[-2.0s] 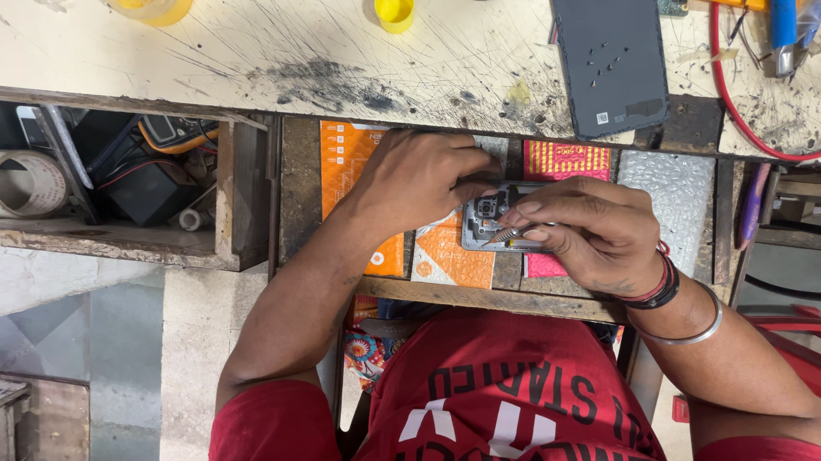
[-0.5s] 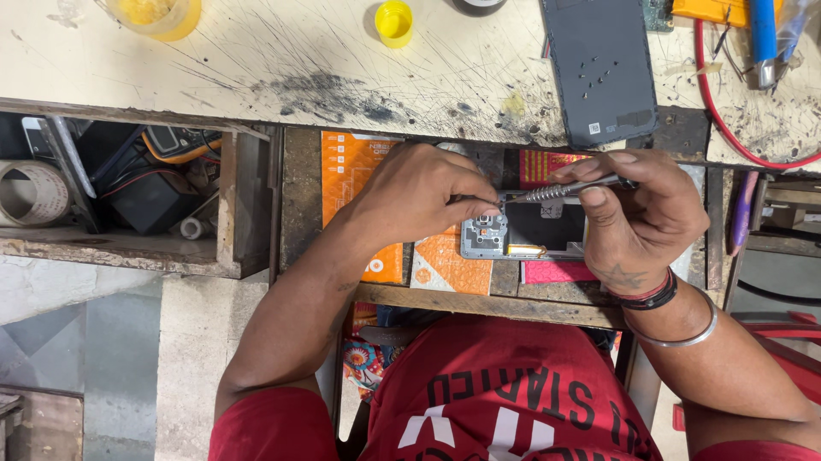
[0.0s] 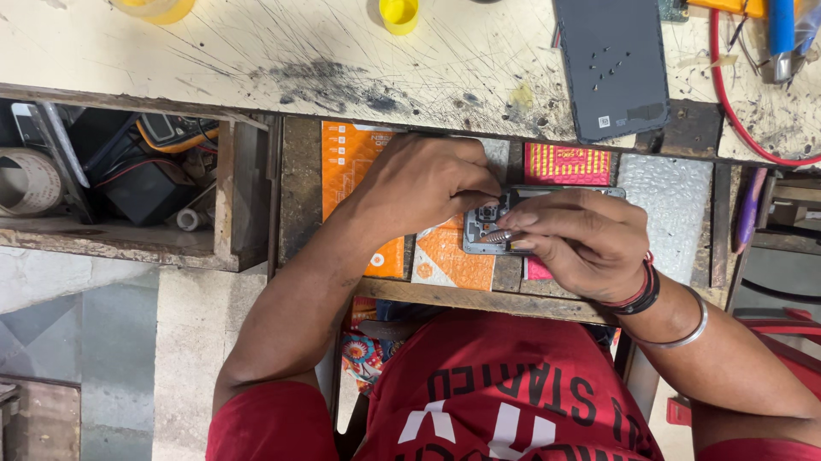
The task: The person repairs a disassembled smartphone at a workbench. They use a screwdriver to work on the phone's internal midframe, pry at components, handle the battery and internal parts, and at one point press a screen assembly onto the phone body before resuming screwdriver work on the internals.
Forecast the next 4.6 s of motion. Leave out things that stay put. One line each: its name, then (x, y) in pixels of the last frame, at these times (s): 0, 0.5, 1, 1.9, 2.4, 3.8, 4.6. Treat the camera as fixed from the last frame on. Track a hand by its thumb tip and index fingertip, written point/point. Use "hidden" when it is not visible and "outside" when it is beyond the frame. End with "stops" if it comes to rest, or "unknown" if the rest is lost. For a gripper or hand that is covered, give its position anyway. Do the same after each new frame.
silver precision screwdriver: (505, 234) hidden hidden hidden hidden hidden (560, 89)
right hand: (519, 236)/(525, 217) (515, 258)/(503, 259) (487, 283)/(472, 279) (498, 262)/(470, 273) (489, 261)/(471, 258) (494, 254)/(474, 242) (501, 262)/(482, 256)

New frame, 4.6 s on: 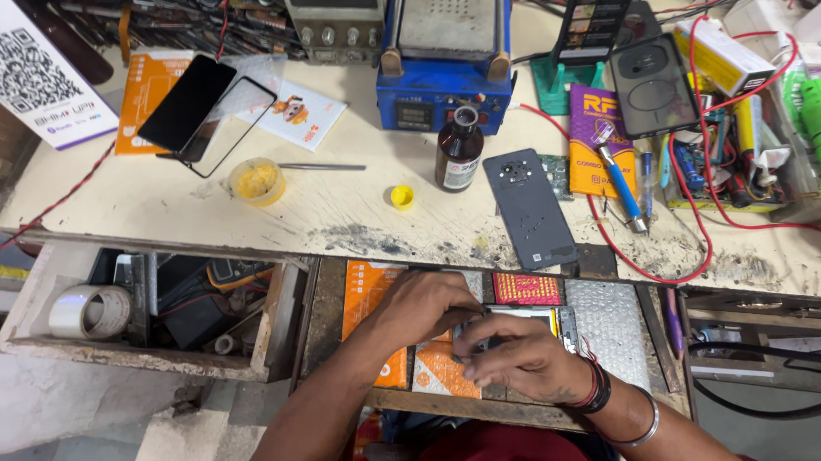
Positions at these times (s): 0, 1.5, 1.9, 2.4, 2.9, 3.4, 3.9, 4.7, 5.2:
silver precision screwdriver: (508, 243) (526, 308) (168, 224) (543, 301) hidden hidden hidden hidden hidden
left hand: (472, 318)/(477, 311) (474, 319)/(483, 312) (485, 315)/(492, 305) (488, 304)/(491, 305) (486, 309)/(493, 301) (477, 324)/(489, 312) (478, 326)/(487, 315) (482, 321)/(486, 309) (480, 306)/(489, 297)
right hand: (486, 372)/(470, 366) (498, 366)/(483, 364) (508, 346)/(505, 337) (564, 302)/(587, 291) (565, 301)/(590, 291) (517, 340)/(519, 318) (512, 359)/(508, 346) (518, 384)/(504, 388) (530, 369)/(515, 376)

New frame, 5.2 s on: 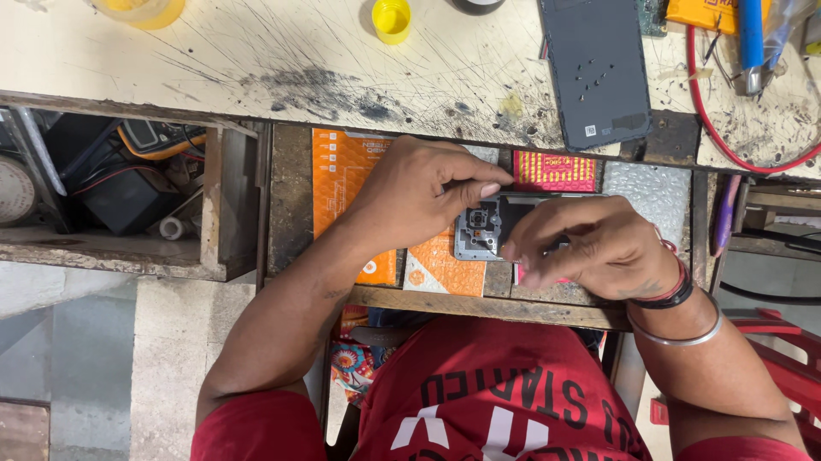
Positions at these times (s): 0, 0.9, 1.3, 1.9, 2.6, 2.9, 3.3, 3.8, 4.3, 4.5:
left hand: (492, 187)/(505, 175) (559, 93)/(599, 62) (537, 126)/(571, 92) (476, 263)/(484, 226) (472, 272)/(488, 233) (477, 267)/(482, 241) (472, 226)/(484, 214) (558, 126)/(562, 108) (544, 152)/(561, 124) (490, 208)/(493, 194)
right hand: (551, 272)/(533, 281) (518, 273)/(500, 264) (516, 274)/(496, 270) (533, 271)/(512, 266) (537, 243)/(520, 230) (542, 231)/(537, 209) (615, 213)/(650, 169) (744, 156)/outside (701, 172)/(771, 143) (607, 188)/(638, 165)

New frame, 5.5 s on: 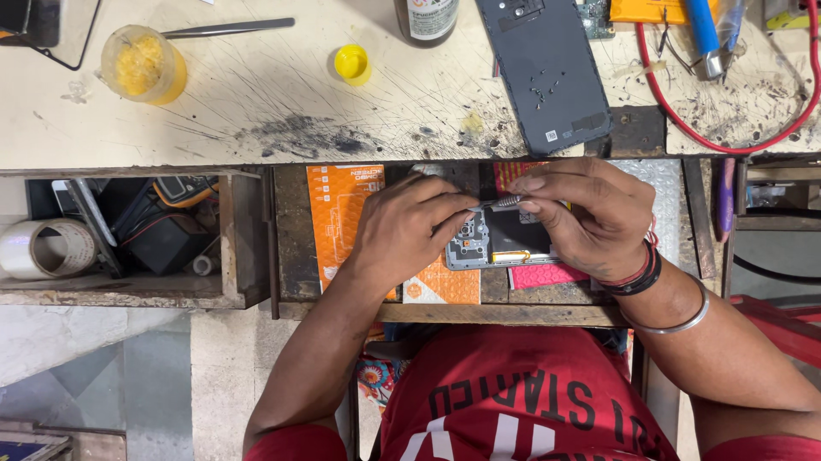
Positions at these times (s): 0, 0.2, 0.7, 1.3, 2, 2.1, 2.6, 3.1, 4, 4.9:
left hand: (469, 217)/(473, 203) (473, 219)/(473, 203) (476, 220)/(480, 207) (527, 89)/(540, 69) (475, 277)/(471, 197) (474, 279)/(468, 193) (475, 279)/(480, 209) (469, 273)/(467, 201) (514, 328)/(535, 221) (537, 312)/(566, 215)
right hand: (521, 200)/(531, 185) (525, 198)/(536, 184) (561, 195)/(581, 177) (705, 141)/(760, 124) (683, 235)/(713, 257) (670, 234)/(685, 251) (622, 245)/(641, 222) (589, 254)/(608, 225) (656, 243)/(644, 237) (617, 270)/(644, 264)

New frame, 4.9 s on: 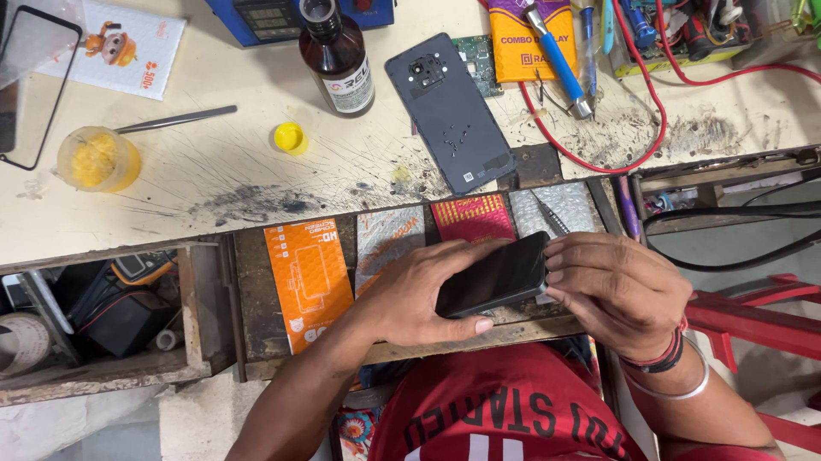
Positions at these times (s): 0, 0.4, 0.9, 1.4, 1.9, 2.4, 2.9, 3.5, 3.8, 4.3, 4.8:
left hand: (486, 332)/(499, 241) (488, 333)/(502, 243) (486, 335)/(502, 248) (483, 332)/(504, 243) (480, 330)/(500, 246) (481, 330)/(503, 250) (481, 334)/(506, 254) stops
right hand: (542, 282)/(559, 274) (540, 284)/(559, 275) (537, 284)/(557, 276) (539, 284)/(554, 275) (535, 276)/(550, 262) (531, 273)/(552, 255) (532, 281)/(554, 270) (553, 286)/(556, 282) (552, 281)/(557, 278) (563, 279)/(562, 274) (572, 283)/(568, 275)

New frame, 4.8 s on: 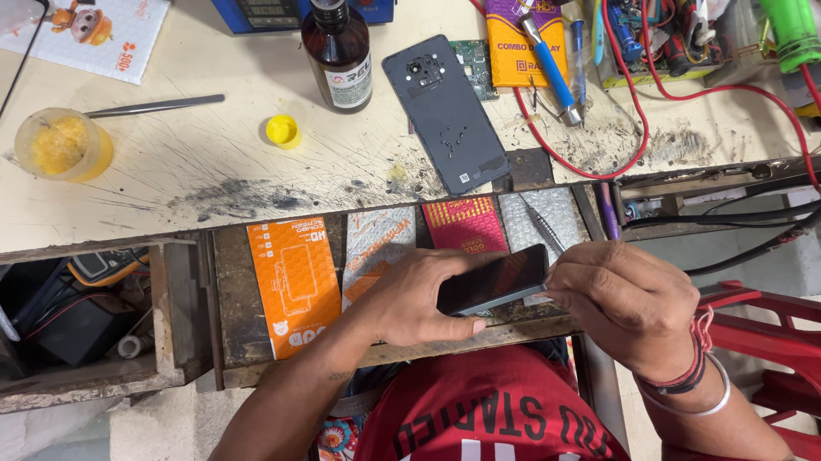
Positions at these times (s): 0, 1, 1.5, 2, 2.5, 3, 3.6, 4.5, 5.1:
left hand: (478, 336)/(501, 255) (470, 336)/(500, 258) (467, 334)/(494, 257) (460, 331)/(493, 266) (451, 323)/(492, 253) (459, 321)/(501, 257) (519, 259)/(538, 205) (521, 255)/(536, 215) (518, 244)/(523, 226)
right hand: (562, 286)/(560, 277) (547, 286)/(552, 274) (539, 285)/(552, 273) (535, 281)/(553, 259) (521, 265)/(546, 242) (539, 257)/(555, 241) (518, 195)/(535, 182) (537, 242)/(552, 222) (504, 247)/(518, 241)

